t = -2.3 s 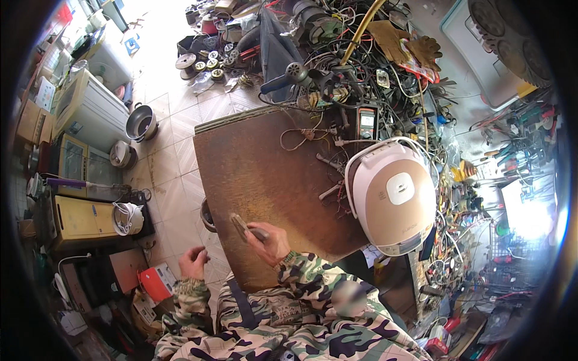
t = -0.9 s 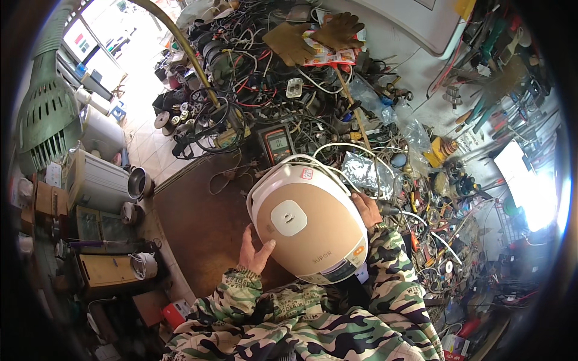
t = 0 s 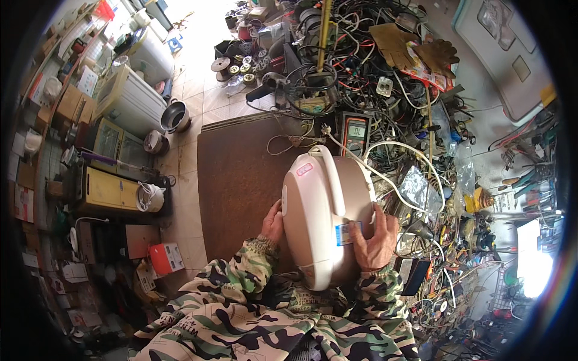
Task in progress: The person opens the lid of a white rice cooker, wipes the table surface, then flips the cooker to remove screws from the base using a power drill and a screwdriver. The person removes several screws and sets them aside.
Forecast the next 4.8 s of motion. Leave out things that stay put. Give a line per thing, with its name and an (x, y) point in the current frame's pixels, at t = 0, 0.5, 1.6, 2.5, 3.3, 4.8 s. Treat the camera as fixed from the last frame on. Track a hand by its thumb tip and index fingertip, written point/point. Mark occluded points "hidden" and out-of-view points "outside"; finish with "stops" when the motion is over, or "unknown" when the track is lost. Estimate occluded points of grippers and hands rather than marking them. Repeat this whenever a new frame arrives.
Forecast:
white and rose-gold rice cooker: (325, 217) (290, 224) (259, 224) (242, 228) (243, 225) (229, 218)
white power cord: (420, 158) (420, 158) (420, 158) (158, 236) (184, 160) (216, 128)
left hand: (280, 212)/(282, 200) (271, 205)/(278, 201) (219, 213)/(225, 212) (202, 261)/(198, 242) (198, 163)/(207, 160) (220, 184)/(225, 178)
right hand: (350, 224)/(377, 207) (290, 248)/(325, 223) (250, 281)/(248, 271) (289, 250)/(302, 224) (283, 260)/(297, 237) (294, 120)/(306, 133)

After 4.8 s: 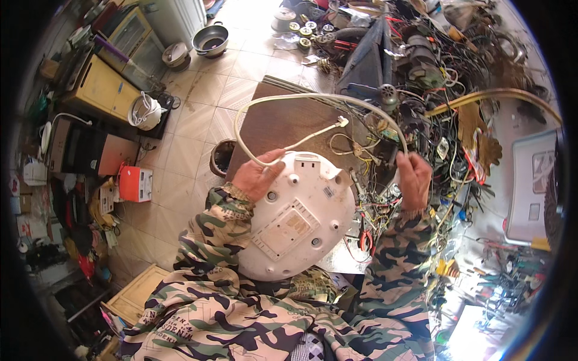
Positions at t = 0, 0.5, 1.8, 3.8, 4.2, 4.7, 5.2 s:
white and rose-gold rice cooker: (296, 217) (304, 228) (286, 214) (274, 211) (270, 201) stops
white power cord: (303, 97) (406, 131) (450, 212) stops
left hand: (283, 164)/(282, 154) (357, 144)/(356, 133) (260, 210)/(241, 174) (243, 211)/(227, 184) (229, 197)/(216, 169) (236, 190)/(225, 162) (236, 194)/(226, 166)
right hand: (400, 153)/(399, 169) (409, 258)/(403, 264) (333, 260)/(329, 260) (300, 269)/(301, 267) (295, 277)/(296, 275) (334, 286)/(332, 286) (388, 256)/(396, 251)

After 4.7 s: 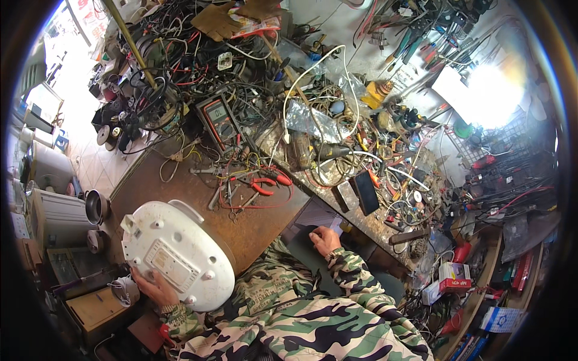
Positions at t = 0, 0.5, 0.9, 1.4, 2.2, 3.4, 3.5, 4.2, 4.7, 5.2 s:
cordless power drill: (304, 152) (308, 146) (317, 146) (318, 135) (383, 116) (241, 274) (233, 274) (226, 272) (241, 221) (206, 220)
left hand: (152, 273)/(131, 267) (154, 274)/(133, 268) (162, 268)/(138, 265) stops
right hand: (310, 234)/(313, 234) (303, 167)/(304, 155) (347, 155)/(339, 134) (333, 143)/(328, 122) (391, 99)/(382, 99) (273, 277)/(258, 261) (265, 277)/(253, 260) (255, 273)/(251, 257) (270, 240)/(256, 211) (235, 236)/(222, 205)

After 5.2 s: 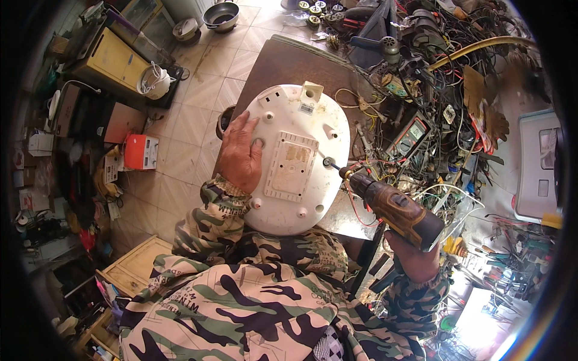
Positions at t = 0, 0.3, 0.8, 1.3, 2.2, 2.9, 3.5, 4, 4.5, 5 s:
cordless power drill: (397, 209) (400, 209) (393, 209) (396, 189) (395, 198) (399, 191) (398, 192) (399, 191) (411, 190) (415, 215)
left hand: (256, 143)/(255, 118) (256, 143)/(254, 118) (252, 142)/(251, 121) (241, 141)/(243, 125) (245, 145)/(245, 126) (252, 145)/(247, 125) (329, 171)/(327, 162) (328, 166)/(326, 161) (327, 164)/(325, 161) (324, 165)/(323, 162)
right hand: (386, 236)/(402, 210) (385, 236)/(402, 209) (390, 231)/(393, 209) (395, 215)/(387, 184) (396, 220)/(398, 198) (404, 213)/(399, 192) (399, 217)/(407, 198) (399, 214)/(406, 196) (411, 216)/(409, 192) (402, 241)/(411, 215)

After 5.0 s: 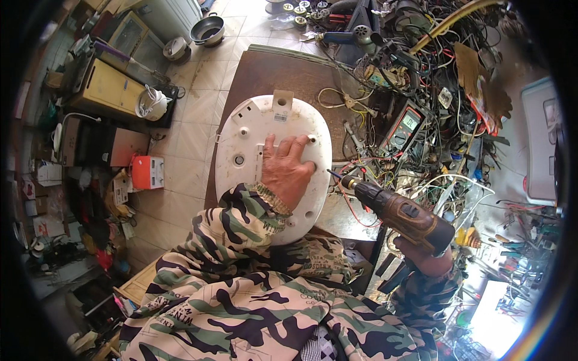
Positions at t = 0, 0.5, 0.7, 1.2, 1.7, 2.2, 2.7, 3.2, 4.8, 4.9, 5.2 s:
cordless power drill: (406, 217) (394, 229) (391, 233) (387, 237) (382, 246) (380, 247) (400, 247) (338, 232) (273, 186) stops
left hand: (307, 171)/(306, 169) (301, 175)/(300, 167) (302, 172)/(299, 167) (296, 171)/(298, 168) (299, 172)/(297, 168) (286, 146)/(287, 142) (199, 156)/(200, 147) (232, 158)/(226, 152) (248, 166)/(233, 142) stops
right hand: (394, 245)/(402, 217) (382, 248)/(387, 230) (377, 251)/(382, 233) (373, 252)/(377, 237) (367, 259)/(371, 244) (367, 260)/(370, 245) (380, 263)/(384, 245) (322, 258)/(330, 222) (274, 215)/(282, 185) stops

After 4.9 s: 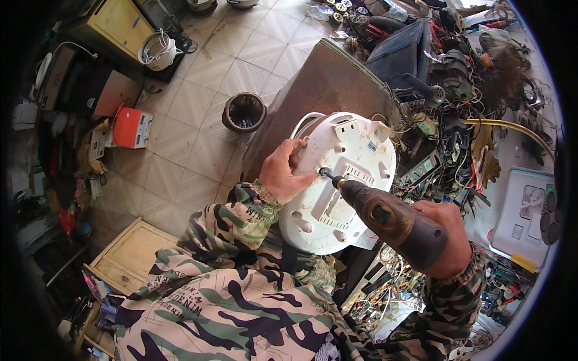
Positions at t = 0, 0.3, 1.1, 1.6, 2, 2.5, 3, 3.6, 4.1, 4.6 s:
cordless power drill: (395, 223) (396, 224) (396, 227) (396, 228) (397, 229) (398, 229) (399, 232) (400, 233) (421, 245) (386, 289)
screw with washer: (323, 171) (323, 171) (323, 171) (323, 171) (323, 171) (323, 171) (325, 173) (327, 178) (322, 148) hidden
left hand: (315, 176)/(303, 144) (316, 178)/(303, 144) (317, 178)/(304, 145) (317, 178)/(304, 145) (318, 179)/(305, 145) (318, 177)/(308, 146) (323, 184)/(325, 170) (325, 182)/(329, 171) (315, 150)/(315, 147) (331, 96)/(332, 96)
right hand: (396, 248)/(401, 223) (395, 250)/(402, 225) (395, 252)/(406, 230) (396, 253)/(405, 229) (396, 255)/(404, 228) (396, 255)/(408, 230) (398, 258)/(410, 233) (398, 258)/(407, 233) (415, 259)/(419, 238) (372, 300)/(371, 291)

